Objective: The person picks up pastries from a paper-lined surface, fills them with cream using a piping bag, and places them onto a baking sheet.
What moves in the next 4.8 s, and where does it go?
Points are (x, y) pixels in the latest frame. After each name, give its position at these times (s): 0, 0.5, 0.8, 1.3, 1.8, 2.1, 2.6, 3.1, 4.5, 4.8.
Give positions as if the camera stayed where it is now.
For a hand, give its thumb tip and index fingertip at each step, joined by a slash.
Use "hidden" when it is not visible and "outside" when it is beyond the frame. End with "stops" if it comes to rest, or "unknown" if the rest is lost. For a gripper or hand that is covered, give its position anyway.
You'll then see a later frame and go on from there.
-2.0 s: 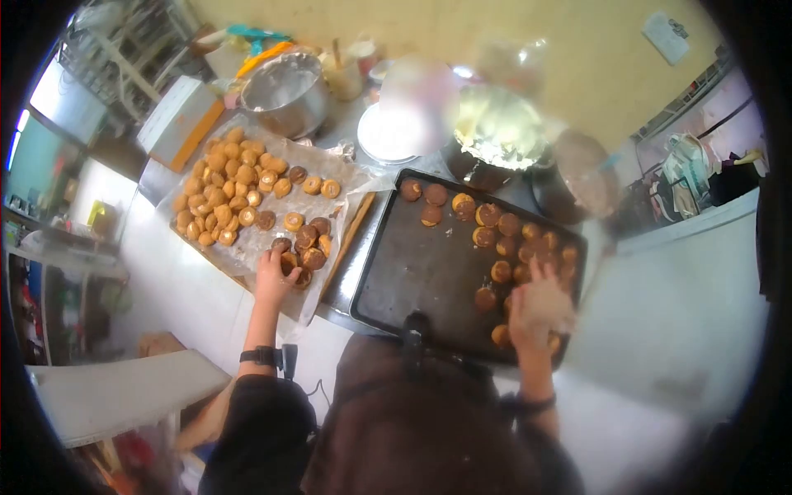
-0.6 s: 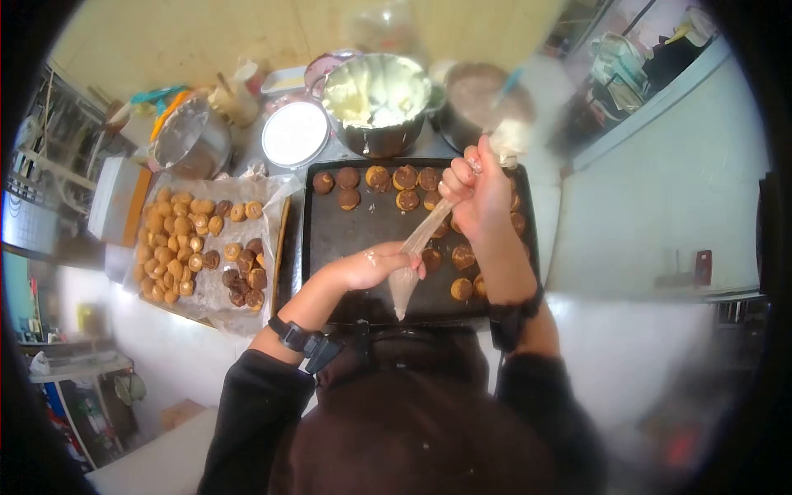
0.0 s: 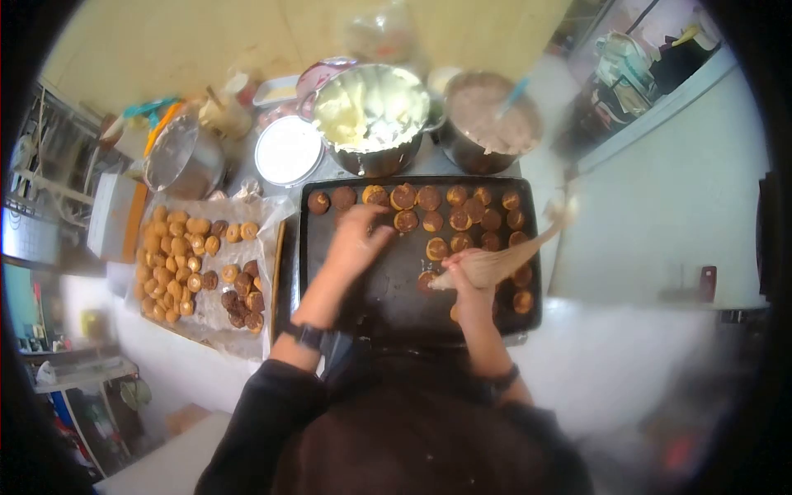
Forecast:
plastic piping bag of cream: (485, 266) (478, 251) (484, 293) (480, 374) (476, 409) (472, 409) (481, 387) (482, 379) (483, 342) (539, 220)
chocolate-topped cream puff: (350, 226) (355, 230) (393, 293) (404, 346) (406, 356) (407, 356) (416, 359) (414, 353) (390, 301) (365, 287)
left hand: (390, 238)/(386, 217) (359, 235)/(350, 219) (374, 301)/(385, 264) (388, 373)/(395, 319) (393, 386)/(395, 333) (398, 385)/(398, 339) (405, 384)/(410, 340) (400, 379)/(406, 330) (366, 313)/(384, 284) (345, 295)/(361, 271)
right hand: (445, 270)/(464, 245) (501, 239)/(487, 229) (557, 261)/(533, 288) (576, 371)/(530, 391) (563, 445)/(514, 434) (550, 445)/(503, 432) (593, 428)/(528, 408) (597, 425)/(535, 402) (516, 270)/(507, 312) (587, 175)/(566, 183)

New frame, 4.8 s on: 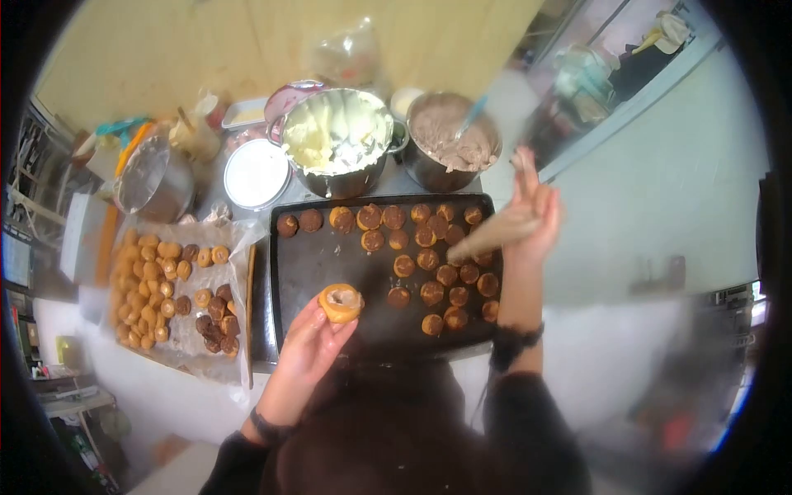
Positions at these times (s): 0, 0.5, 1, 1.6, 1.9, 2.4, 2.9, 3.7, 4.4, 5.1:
plastic piping bag of cream: (501, 230) (500, 216) (485, 272) (479, 297) (487, 309) (468, 333) (473, 354) (445, 351) (463, 339) (476, 315)
chocolate-topped cream puff: (340, 303) (239, 298) (232, 296) (225, 293) (225, 293) (225, 293) (225, 293) (225, 293) (225, 293) hidden
chocolate-topped cream puff: (398, 297) (398, 297) (398, 297) (400, 301) (408, 306) (406, 333) (410, 347) (400, 348) (396, 346) (214, 286)
left hand: (323, 312)/(335, 289) (239, 301)/(232, 291) (234, 278)/(223, 267) (399, 313)/(407, 287) (405, 323)/(413, 291) (404, 362)/(406, 311) (408, 377)/(412, 327) (403, 379)/(398, 327) (390, 373)/(392, 319) (222, 289)/(205, 279)
right hand: (544, 186)/(525, 194) (535, 179)/(519, 181) (548, 231)/(529, 252) (550, 269)/(525, 292) (580, 307)/(538, 320) (559, 358)/(514, 355) (548, 395)/(508, 374) (536, 320)/(488, 354) (573, 354)/(519, 361) (560, 293)/(533, 312)

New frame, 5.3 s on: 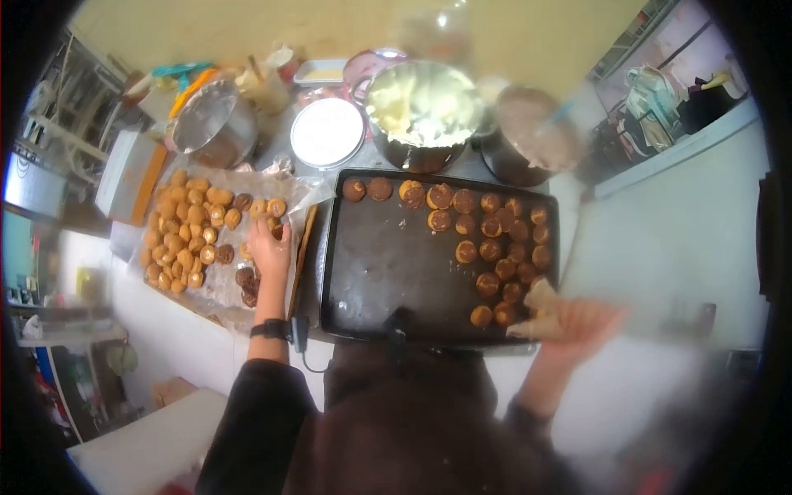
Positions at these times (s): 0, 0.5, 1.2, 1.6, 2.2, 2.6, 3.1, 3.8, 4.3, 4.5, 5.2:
plastic piping bag of cream: (544, 319) (552, 296) (532, 326) (534, 345) (564, 325) (535, 310) (491, 292) (564, 194) (550, 214) (518, 246) (495, 301)
chocolate-topped cream puff: (354, 189) (373, 196) (473, 326) (477, 342) (438, 304) (371, 269) (425, 296) (310, 231) (273, 239) hidden hidden
left hand: (287, 227)/(274, 215) (376, 210)/(374, 189) (467, 354)/(476, 297) (467, 373)/(484, 317) (424, 318)/(434, 283) (349, 281)/(374, 253) (405, 300)/(429, 277) (314, 238)/(303, 225) (281, 242)/(264, 228) (327, 238)/(321, 222) (485, 322)/(497, 332)
right hand: (625, 309)/(596, 329) (630, 291)/(599, 311) (635, 336)/(579, 347) (633, 356)/(580, 361) (650, 360)/(617, 356) (512, 295)/(502, 267) (469, 319)/(447, 283) (544, 185)/(556, 156) (528, 205)/(547, 172) (539, 203)/(532, 190) (529, 226)/(501, 229)

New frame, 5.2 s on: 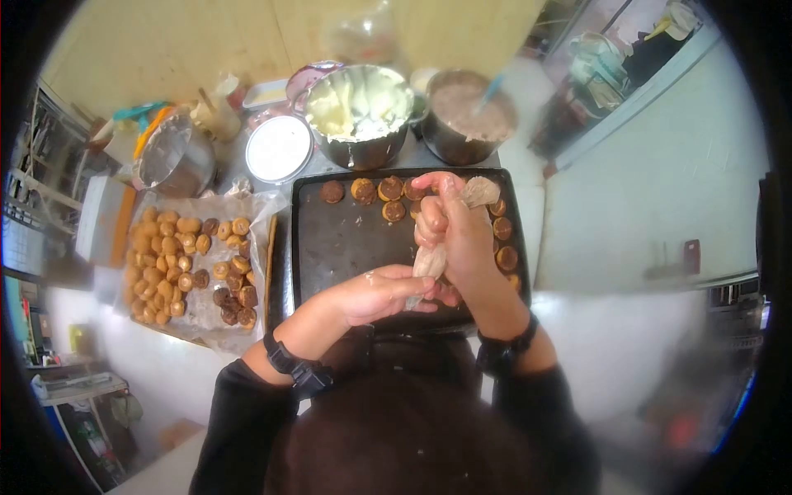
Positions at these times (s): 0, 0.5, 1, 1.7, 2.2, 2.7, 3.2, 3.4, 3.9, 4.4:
plastic piping bag of cream: (432, 256) (485, 246) (516, 271) (548, 278) (540, 288) (543, 268) (513, 286) (508, 294) (498, 304) (526, 316)
chocolate-topped cream puff: (424, 235) (424, 235) (424, 235) (424, 235) (428, 247) (456, 265) (456, 301) (455, 306) (449, 312) (236, 286)
left hand: (429, 281)/(447, 290) (403, 272)/(461, 307) (227, 478)/outside (293, 436)/(545, 379) (435, 250)/(440, 225) (461, 265)/(458, 229) (457, 321)/(453, 250) (455, 327)/(452, 256) (445, 327)/(447, 264) (251, 288)/(229, 271)
right hand: (446, 177)/(421, 186) (536, 174)/(510, 173) (575, 224)/(555, 222) (611, 241)/(592, 231) (608, 265)/(593, 283) (612, 269)/(573, 289) (598, 291)/(539, 318) (596, 304)/(533, 322) (588, 330)/(525, 331) (548, 300)/(527, 311)

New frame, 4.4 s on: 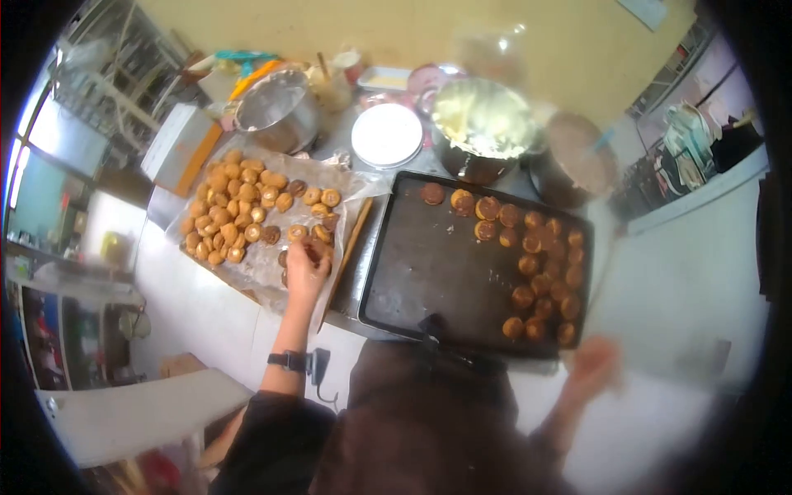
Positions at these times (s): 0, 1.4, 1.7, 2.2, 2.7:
plastic piping bag of cream: (592, 365) (588, 387) (624, 410) (657, 403) (656, 346)
left hand: (328, 261)/(312, 238) (554, 398)/(585, 363) (612, 419)/(622, 405) (655, 402)/(656, 398) (662, 354)/(660, 349)
right hand: (615, 355)/(592, 361) (589, 394)/(594, 389) (619, 425)/(626, 421) (653, 425)/(643, 417) (651, 348)/(648, 340)

